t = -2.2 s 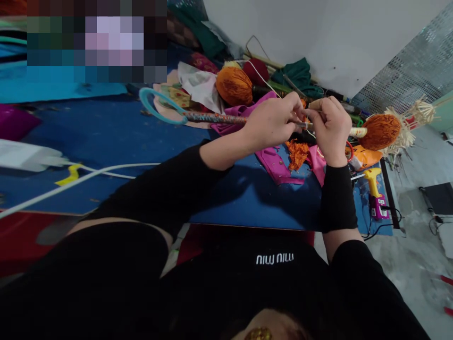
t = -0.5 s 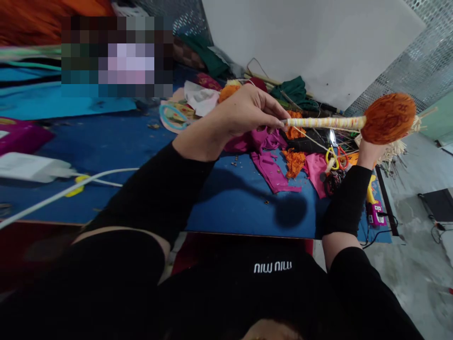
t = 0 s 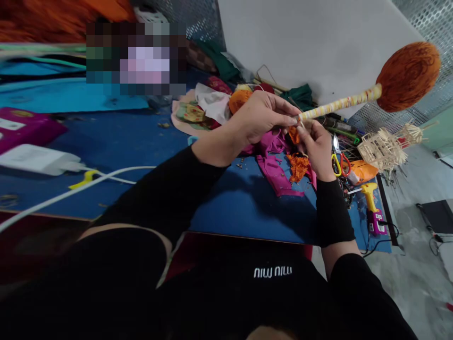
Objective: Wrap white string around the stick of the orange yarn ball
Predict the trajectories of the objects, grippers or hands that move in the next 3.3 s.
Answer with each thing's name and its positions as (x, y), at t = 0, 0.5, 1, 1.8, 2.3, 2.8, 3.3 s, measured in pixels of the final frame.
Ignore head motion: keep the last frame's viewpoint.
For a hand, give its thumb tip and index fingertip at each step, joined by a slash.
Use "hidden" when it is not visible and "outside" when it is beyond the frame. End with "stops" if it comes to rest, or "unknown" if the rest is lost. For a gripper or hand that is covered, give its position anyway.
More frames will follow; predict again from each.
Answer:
stick with orange yarn ball: (309, 115) (308, 118) (302, 131) (304, 145) (295, 127) (305, 125) (306, 113)
white string: (302, 125) (304, 126) (308, 143) (308, 139) (330, 129) (319, 127) (304, 125)
left hand: (294, 121)/(299, 116) (295, 125)/(299, 122) (296, 134)/(300, 134) (297, 143)/(305, 143) (284, 125)/(292, 125) (295, 129)/(298, 125) (296, 121)/(298, 114)
right hand: (296, 124)/(296, 128) (306, 127)/(302, 138) (307, 131)/(305, 136) (306, 132)/(307, 137) (371, 130)/(366, 131) unknown

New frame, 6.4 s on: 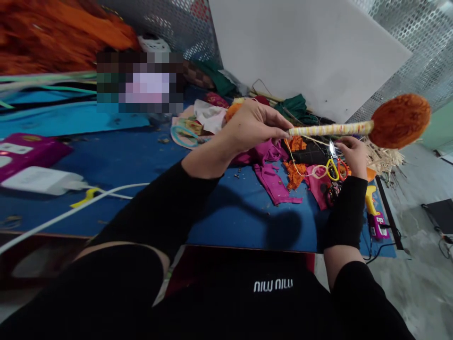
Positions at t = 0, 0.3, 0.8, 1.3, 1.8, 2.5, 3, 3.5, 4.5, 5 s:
stick with orange yarn ball: (299, 131) (299, 127) (298, 122) (302, 124) (302, 132) (308, 133) (303, 130) (299, 137) (300, 146) (281, 118)
white string: (315, 142) (290, 156) (289, 150) (291, 156) (293, 161) (293, 161) (291, 157) (292, 160) (295, 166) (339, 132)
left hand: (290, 135)/(293, 132) (291, 134)/(294, 129) (289, 130)/(293, 124) (294, 132)/(299, 124) (293, 137)/(303, 127) (296, 138)/(301, 140) (293, 134)/(297, 138) (291, 140)/(293, 144) (292, 145)/(297, 144) (265, 114)/(274, 108)
right hand: (337, 142)/(337, 143) (298, 133)/(291, 127) (306, 126)/(302, 137) (331, 123)/(317, 142) (320, 120)/(311, 134) (328, 125)/(315, 129) (318, 128)/(311, 141) unknown

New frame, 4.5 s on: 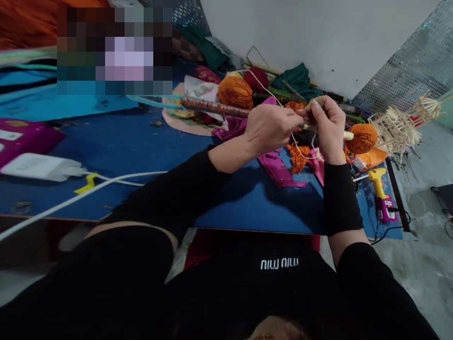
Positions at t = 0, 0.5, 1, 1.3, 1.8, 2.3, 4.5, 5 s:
stick with orange yarn ball: (303, 126) (280, 91) (297, 97) (304, 90) (304, 91) (303, 113) (300, 104) (307, 90)
white string: (297, 147) (349, 107) (317, 111) (291, 128) (289, 130) (298, 135) (321, 134) (299, 121)
left hand: (294, 124)/(300, 124) (261, 87)/(272, 79) (279, 100)/(291, 96) (293, 97)/(299, 95) (290, 99)/(299, 97) (295, 114)/(302, 113) (288, 108)/(298, 106) (294, 99)/(304, 95)
right hand: (314, 96)/(308, 111) (375, 104)/(375, 109) (360, 106)/(358, 108) (307, 104)/(304, 104) (305, 107)/(306, 126) (312, 106)/(307, 115) (378, 111)/(376, 109) (303, 105)/(302, 120)

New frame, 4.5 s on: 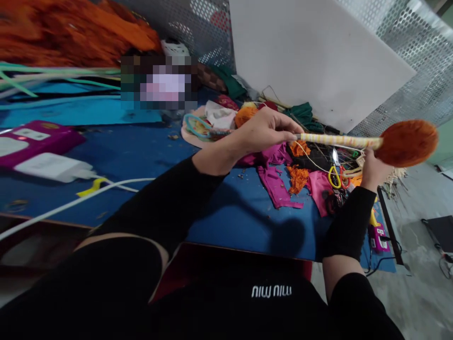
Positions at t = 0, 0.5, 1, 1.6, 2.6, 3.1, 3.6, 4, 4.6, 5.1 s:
stick with orange yarn ball: (304, 137) (311, 127) (310, 131) (307, 149) (307, 157) (299, 138) (306, 136) (311, 128) (311, 132) (308, 150)
white string: (319, 161) (302, 150) (301, 154) (307, 164) (310, 168) (335, 149) (318, 150) (303, 151) (304, 150) (307, 161)
left hand: (294, 139)/(302, 138) (299, 132)/(308, 130) (296, 135)/(304, 133) (298, 148)/(301, 147) (298, 153)/(306, 156) (288, 133)/(296, 133) (291, 137)/(302, 134) (299, 135)/(305, 129) (297, 136)/(302, 134) (300, 148)/(303, 147)
right hand: (367, 147)/(366, 144) (307, 138)/(304, 149) (307, 142)/(303, 151) (310, 141)/(307, 146) (311, 150)/(307, 147) (360, 159)/(362, 153) unknown

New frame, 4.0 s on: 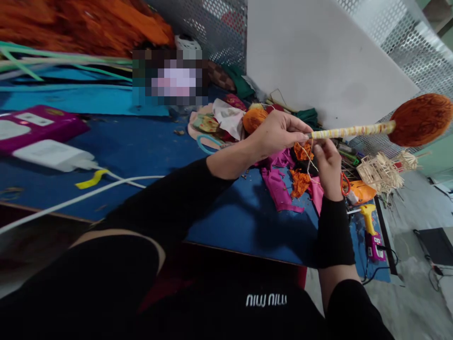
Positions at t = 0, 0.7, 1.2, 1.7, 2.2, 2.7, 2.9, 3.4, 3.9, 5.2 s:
stick with orange yarn ball: (319, 135) (317, 138) (312, 156) (313, 162) (305, 143) (297, 139) (300, 128) (313, 125) (314, 128) (313, 161)
white string: (309, 157) (309, 155) (311, 167) (315, 171) (340, 153) (332, 151) (330, 151) (315, 156) (311, 141) (302, 136)
left hand: (306, 140)/(313, 136) (303, 141)/(308, 140) (305, 153)/(307, 152) (309, 158)/(312, 163) (294, 138)/(301, 138) (289, 137)/(293, 136) (286, 126)/(293, 125) (301, 132)/(307, 129) (301, 136)/(309, 134) (307, 157)/(308, 161)
right hand: (316, 144)/(313, 145) (315, 148)/(309, 158) (317, 143)/(314, 149) (316, 151)/(313, 158) (369, 159)/(370, 154) unknown

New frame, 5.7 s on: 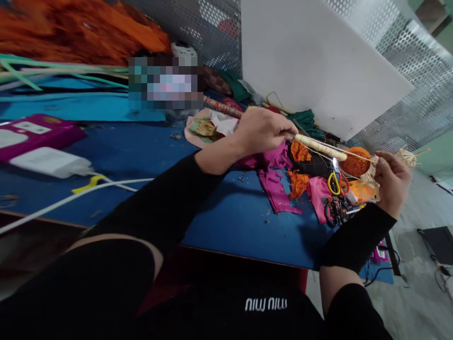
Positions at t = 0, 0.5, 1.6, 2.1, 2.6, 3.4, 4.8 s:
stick with orange yarn ball: (299, 138) (310, 137) (310, 141) (309, 158) (310, 160) (309, 139) (306, 156)
white string: (336, 150) (314, 161) (300, 166) (307, 170) (306, 171) hidden (300, 178)
left hand: (286, 134)/(296, 134) (298, 140)/(307, 139) (300, 144)/(305, 143) (303, 155)/(305, 154) (303, 154)/(305, 159) (298, 140)/(304, 139) (298, 153)/(301, 152)
right hand: (378, 158)/(376, 154) (364, 153)/(367, 152) (314, 148)/(308, 149) (315, 147)/(310, 152) (314, 152)/(312, 148) unknown

